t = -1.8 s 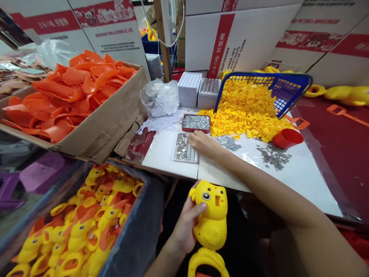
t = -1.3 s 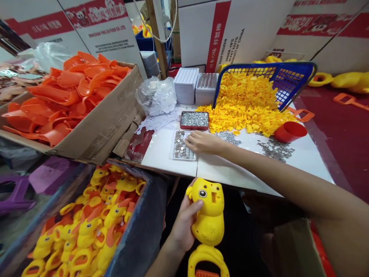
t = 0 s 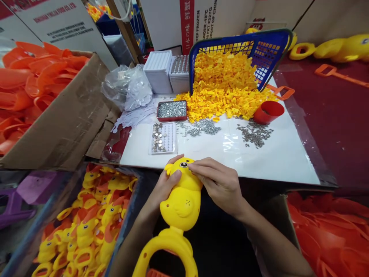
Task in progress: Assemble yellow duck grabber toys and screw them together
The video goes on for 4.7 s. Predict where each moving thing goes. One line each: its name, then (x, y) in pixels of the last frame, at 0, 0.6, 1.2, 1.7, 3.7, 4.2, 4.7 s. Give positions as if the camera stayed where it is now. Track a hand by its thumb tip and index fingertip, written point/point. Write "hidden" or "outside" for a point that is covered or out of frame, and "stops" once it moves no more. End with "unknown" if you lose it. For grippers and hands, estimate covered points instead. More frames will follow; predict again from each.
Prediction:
yellow duck grabber body: (180, 212) (179, 212) (178, 214) (178, 208) hidden (185, 218) (178, 215)
silver button battery: hidden hidden (205, 166) (209, 147) (215, 149) (200, 178) hidden
left hand: (180, 169)/(182, 156) (184, 169)/(184, 160) (181, 175)/(180, 160) (176, 172)/(173, 154) unknown
right hand: (197, 172)/(185, 169) (203, 176)/(200, 166) (208, 168)/(203, 164) (211, 154)/(202, 152) (221, 160)/(215, 152) (201, 180)/(197, 180) (188, 189)/(186, 192)

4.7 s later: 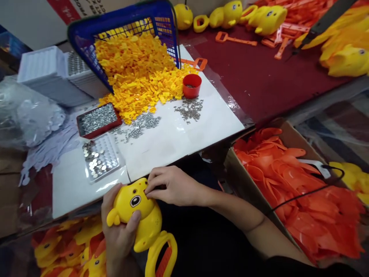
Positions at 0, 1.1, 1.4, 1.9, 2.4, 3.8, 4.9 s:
yellow duck grabber body: (146, 227) (137, 230) (124, 236) (128, 234) (134, 225) (150, 167) (149, 167)
small yellow battery cover: hidden hidden hidden hidden hidden (157, 97) (145, 133)
left hand: (135, 206)/(117, 189) (118, 208)/(107, 186) (87, 208)/(98, 184) (94, 211)/(104, 185) (114, 204)/(103, 186) (117, 143)/(130, 160) (120, 137)/(131, 155)
right hand: (145, 195)/(144, 199) (135, 193)/(127, 201) (107, 152)/(106, 155) (98, 162)/(103, 167) (127, 187)/(127, 192) (154, 105)/(154, 111) (155, 148)/(139, 137)

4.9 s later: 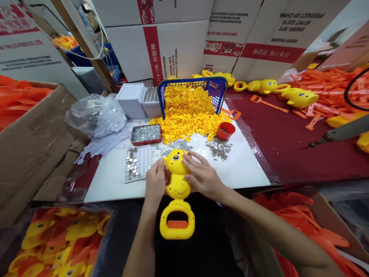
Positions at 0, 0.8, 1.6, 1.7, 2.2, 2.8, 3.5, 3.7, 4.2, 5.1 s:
yellow duck grabber body: (178, 189) (192, 197) (192, 197) (192, 197) (192, 201) (191, 203) (193, 194) (194, 194) (189, 187) (224, 200)
grey electric screwdriver: (349, 129) (349, 129) (349, 129) (349, 129) (349, 129) (349, 129) (349, 129) (349, 129) outside (346, 150)
left hand: (165, 156)/(165, 172) (191, 175)/(195, 168) (189, 175)/(190, 169) (189, 175)/(190, 170) (190, 177)/(191, 172) (192, 177)/(193, 174) (193, 174)/(200, 168) (192, 173)/(201, 170) (190, 162)/(191, 165) (226, 176)/(228, 178)
right hand: (187, 174)/(179, 161) (219, 151)/(213, 154) (218, 151)/(214, 149) (218, 149)/(214, 150) (214, 154)/(213, 149) (223, 144)/(219, 144) (199, 168)/(198, 161) (203, 167)/(199, 161) (289, 119)/(281, 109) (275, 159)/(296, 153)

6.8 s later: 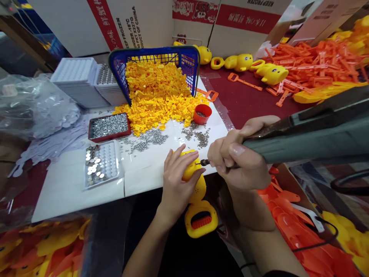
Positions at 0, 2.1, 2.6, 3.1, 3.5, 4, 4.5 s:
yellow duck grabber body: (197, 191) (194, 201) (189, 199) (185, 191) (181, 220) (173, 233) (159, 237)
grey electric screwdriver: (306, 138) outside outside stops
orange beak scoop: hidden hidden hidden hidden hidden (230, 185) (195, 218)
left hand: (203, 168)/(200, 157) (199, 176)/(200, 176) (201, 179)/(179, 149) (196, 189)/(179, 161) (181, 205)/(169, 169) (182, 215)/(171, 176) (182, 227)/(180, 188)
right hand: (236, 140)/(248, 137) (303, 105)/(318, 94) unknown

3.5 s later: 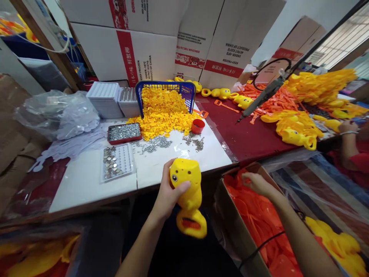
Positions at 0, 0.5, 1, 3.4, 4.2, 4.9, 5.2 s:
yellow duck grabber body: (189, 195) (182, 210) (169, 217) (170, 171) (183, 204) (178, 199) (175, 199)
orange beak scoop: hidden (222, 178) (198, 197) (179, 137) (181, 169) (178, 166) (174, 167)
orange beak scoop: hidden hidden hidden outside (163, 199) (154, 176) (150, 179)
left hand: (190, 181)/(177, 161) (190, 192)/(177, 169) (189, 205)/(184, 180) unknown
right hand: (242, 182)/(243, 184) (227, 183)/(215, 174) (194, 195)/(194, 197) (178, 148)/(167, 147) (187, 189)/(169, 179) (177, 183)/(168, 176) (171, 184)/(166, 176)

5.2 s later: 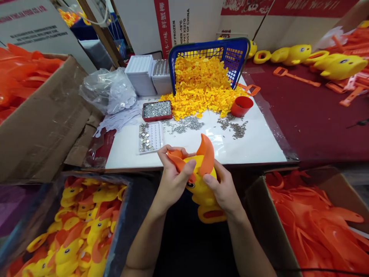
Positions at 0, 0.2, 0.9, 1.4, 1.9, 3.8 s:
yellow duck grabber body: (204, 190) (206, 190) (203, 187) (210, 181) (212, 178) (211, 146)
grey electric screwdriver: (363, 122) (363, 122) (363, 122) (363, 122) (363, 122) outside
orange beak scoop: (206, 155) (208, 158) (206, 157) (213, 160) (226, 161) (245, 125)
orange beak scoop: (179, 162) (181, 163) (178, 163) (185, 163) (192, 161) (259, 141)
left hand: (193, 159)/(175, 152) (193, 161)/(175, 153) (198, 169)/(173, 156) (201, 180)/(176, 144) (212, 184)/(198, 154) (244, 157)/(260, 147)
right hand: (201, 173)/(195, 162) (200, 176)/(197, 162) (202, 174)/(197, 165) (205, 179)/(202, 158) (222, 185)/(208, 160) outside

